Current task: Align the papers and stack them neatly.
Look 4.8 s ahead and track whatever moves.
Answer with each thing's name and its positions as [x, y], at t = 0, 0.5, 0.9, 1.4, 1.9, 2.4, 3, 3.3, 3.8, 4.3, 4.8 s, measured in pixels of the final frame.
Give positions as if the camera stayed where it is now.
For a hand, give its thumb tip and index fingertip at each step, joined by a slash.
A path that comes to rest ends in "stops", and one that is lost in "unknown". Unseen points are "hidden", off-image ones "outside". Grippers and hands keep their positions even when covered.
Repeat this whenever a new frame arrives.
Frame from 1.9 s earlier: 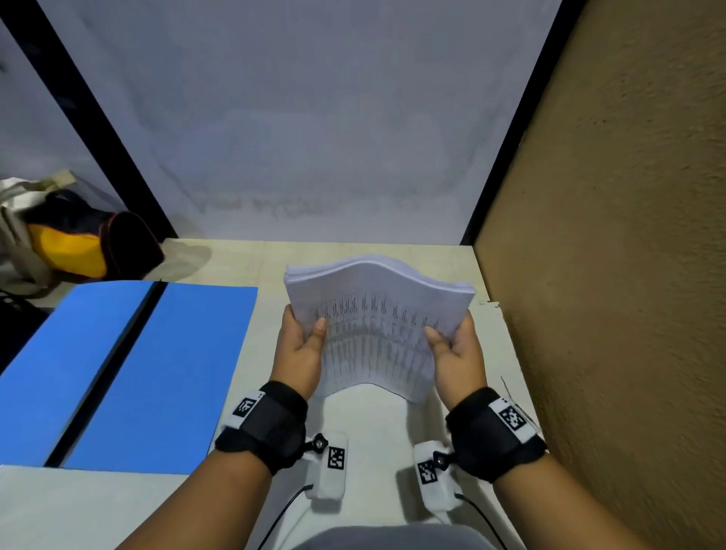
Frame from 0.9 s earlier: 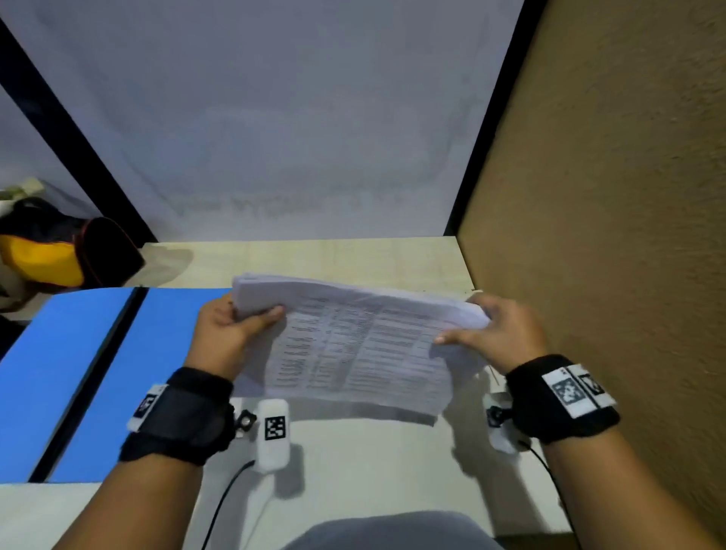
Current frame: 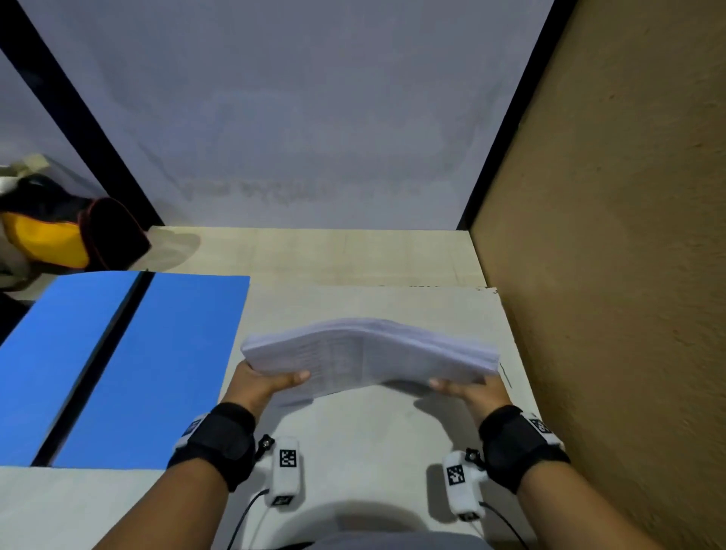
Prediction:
stack of printed white papers: [369, 356] [368, 365] [367, 352] [365, 351] [365, 355] [366, 355] [365, 352] [368, 355] [368, 366] [359, 353] [352, 356]
left hand: [310, 377]/[292, 350] [307, 390]/[294, 357] [299, 369]/[284, 348] [297, 354]/[282, 336] [296, 362]/[282, 339] [294, 365]/[279, 340] [304, 383]/[291, 352] [303, 379]/[295, 349] [304, 386]/[291, 358] [300, 360]/[280, 335] [300, 367]/[282, 340]
right hand: [433, 382]/[444, 355] [431, 388]/[445, 359] [440, 366]/[449, 346] [442, 359]/[452, 344] [433, 362]/[449, 345] [432, 362]/[445, 347] [427, 381]/[447, 349] [436, 379]/[445, 353] [429, 382]/[439, 357] [440, 353]/[461, 312] [434, 354]/[443, 327]

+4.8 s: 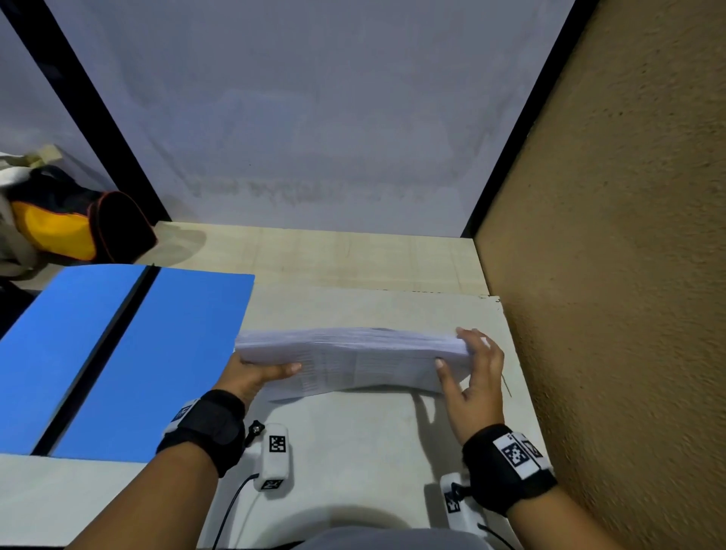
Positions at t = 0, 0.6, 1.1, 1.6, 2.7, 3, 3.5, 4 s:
stack of printed white papers: [356, 358] [352, 361] [354, 361] [354, 359] [359, 347] [359, 353] [332, 351] [358, 347]
left hand: [304, 367]/[286, 340] [303, 373]/[290, 346] [301, 375]/[286, 349] [303, 375]/[291, 353] [298, 357]/[284, 333] [304, 378]/[287, 349] [308, 379]/[295, 352] [306, 377]/[295, 348]
right hand: [437, 360]/[448, 333] [455, 351]/[451, 339] [462, 340]/[466, 342] [466, 338]/[470, 339] [437, 361]/[441, 347] [420, 384]/[438, 359] [414, 396]/[417, 369] [422, 389]/[435, 360]

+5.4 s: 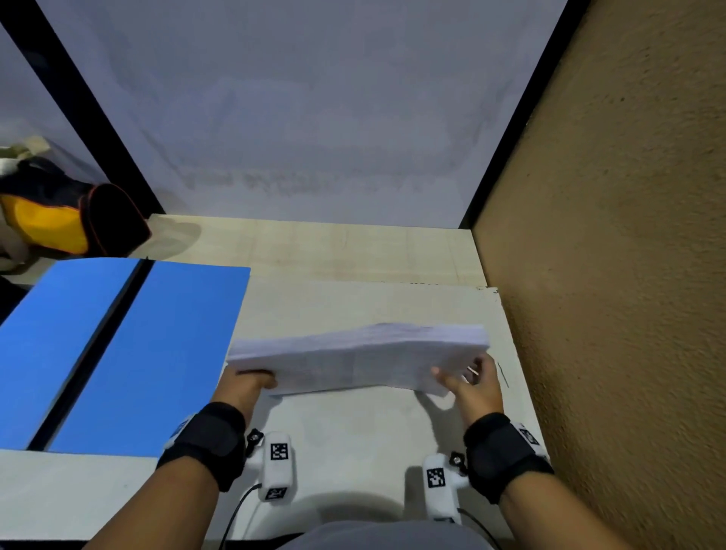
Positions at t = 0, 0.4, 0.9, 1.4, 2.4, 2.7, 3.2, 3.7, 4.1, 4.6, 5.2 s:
stack of printed white papers: [357, 358] [356, 367] [355, 358] [351, 344] [353, 358] [354, 353] [354, 356] [354, 363] [353, 366] [357, 363] [356, 351]
left hand: [278, 382]/[279, 353] [285, 385]/[278, 366] [295, 378]/[283, 350] [297, 371]/[286, 343] [301, 379]/[287, 353] [299, 373]/[286, 349] [292, 382]/[285, 349] [289, 387]/[286, 356] [290, 390]/[284, 355] [280, 389]/[279, 363] [280, 363]/[275, 338]
right hand: [429, 374]/[454, 348] [429, 381]/[456, 340] [438, 356]/[436, 329] [436, 353]/[440, 320] [440, 358]/[458, 318] [437, 364]/[452, 324] [431, 366]/[479, 312] [445, 356]/[454, 335] [443, 353]/[454, 339] [443, 366]/[452, 345] [437, 357]/[441, 343]

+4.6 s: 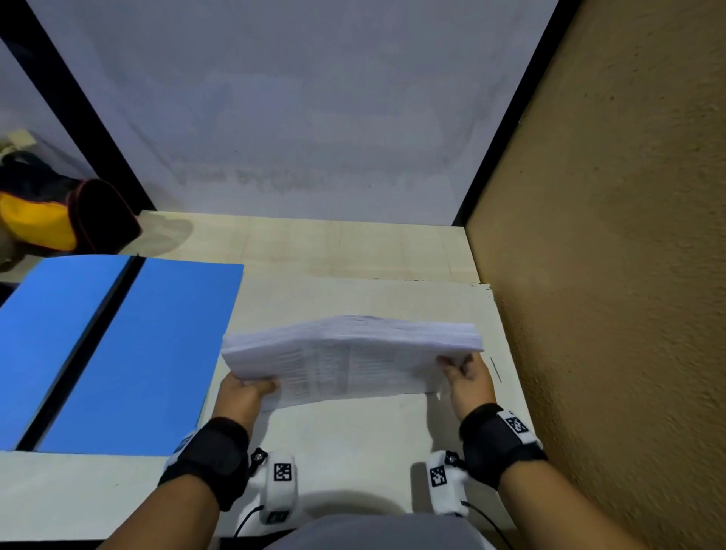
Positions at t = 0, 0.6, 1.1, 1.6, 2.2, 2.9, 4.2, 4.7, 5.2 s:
stack of printed white papers: [352, 359] [351, 348] [367, 338] [365, 337] [367, 338] [352, 354] [372, 316] [373, 311] [374, 311]
left hand: [275, 385]/[274, 359] [275, 359]/[270, 334] [292, 338]/[283, 315] [292, 334]/[284, 314] [299, 344]/[285, 317] [303, 353]/[294, 336] [335, 302]/[305, 270] [312, 277]/[319, 252] [322, 278]/[295, 234]
right hand: [438, 361]/[446, 341] [431, 352]/[436, 338] [436, 348]/[449, 328] [436, 345]/[451, 326] [443, 342]/[460, 322] [368, 339]/[358, 337] [422, 305]/[445, 276] [432, 285]/[430, 248] [432, 287]/[447, 254]

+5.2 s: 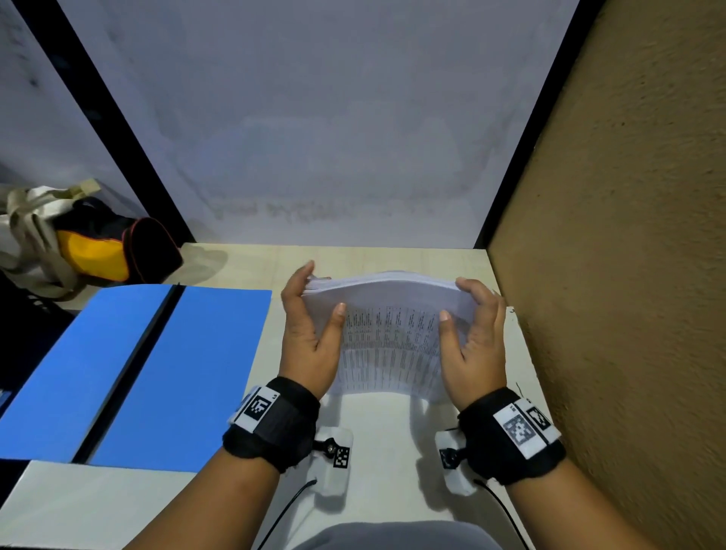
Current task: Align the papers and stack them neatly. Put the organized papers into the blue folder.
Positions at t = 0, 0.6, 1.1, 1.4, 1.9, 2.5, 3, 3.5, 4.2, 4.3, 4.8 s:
stack of printed white papers: [390, 336] [393, 332] [386, 336] [352, 330] [233, 376] [218, 351] [272, 377] [269, 387] [272, 388] [274, 390] hidden
blue folder with black spine: [134, 366] [134, 366] [134, 366] [134, 366] [134, 366] [150, 369] [209, 393] [213, 393] [145, 392] [148, 395] [270, 396]
left hand: [341, 305]/[317, 266] [337, 335]/[340, 298] [337, 346]/[329, 317] [296, 332]/[292, 318] [168, 365]/[168, 367] [122, 422]/[135, 385] [183, 440]/[196, 406] [87, 432]/[67, 414] [94, 371]/[90, 366] [130, 378]/[144, 366] [208, 425]/[204, 405]
right hand: [446, 312]/[458, 281] [448, 332]/[454, 311] [429, 348]/[430, 326] [394, 337]/[398, 311] [275, 384]/[270, 360] [248, 366]/[260, 345] [301, 396]/[309, 376] [298, 398]/[313, 382] [300, 398]/[328, 386] [299, 397]/[323, 391] [308, 387]/[316, 402]

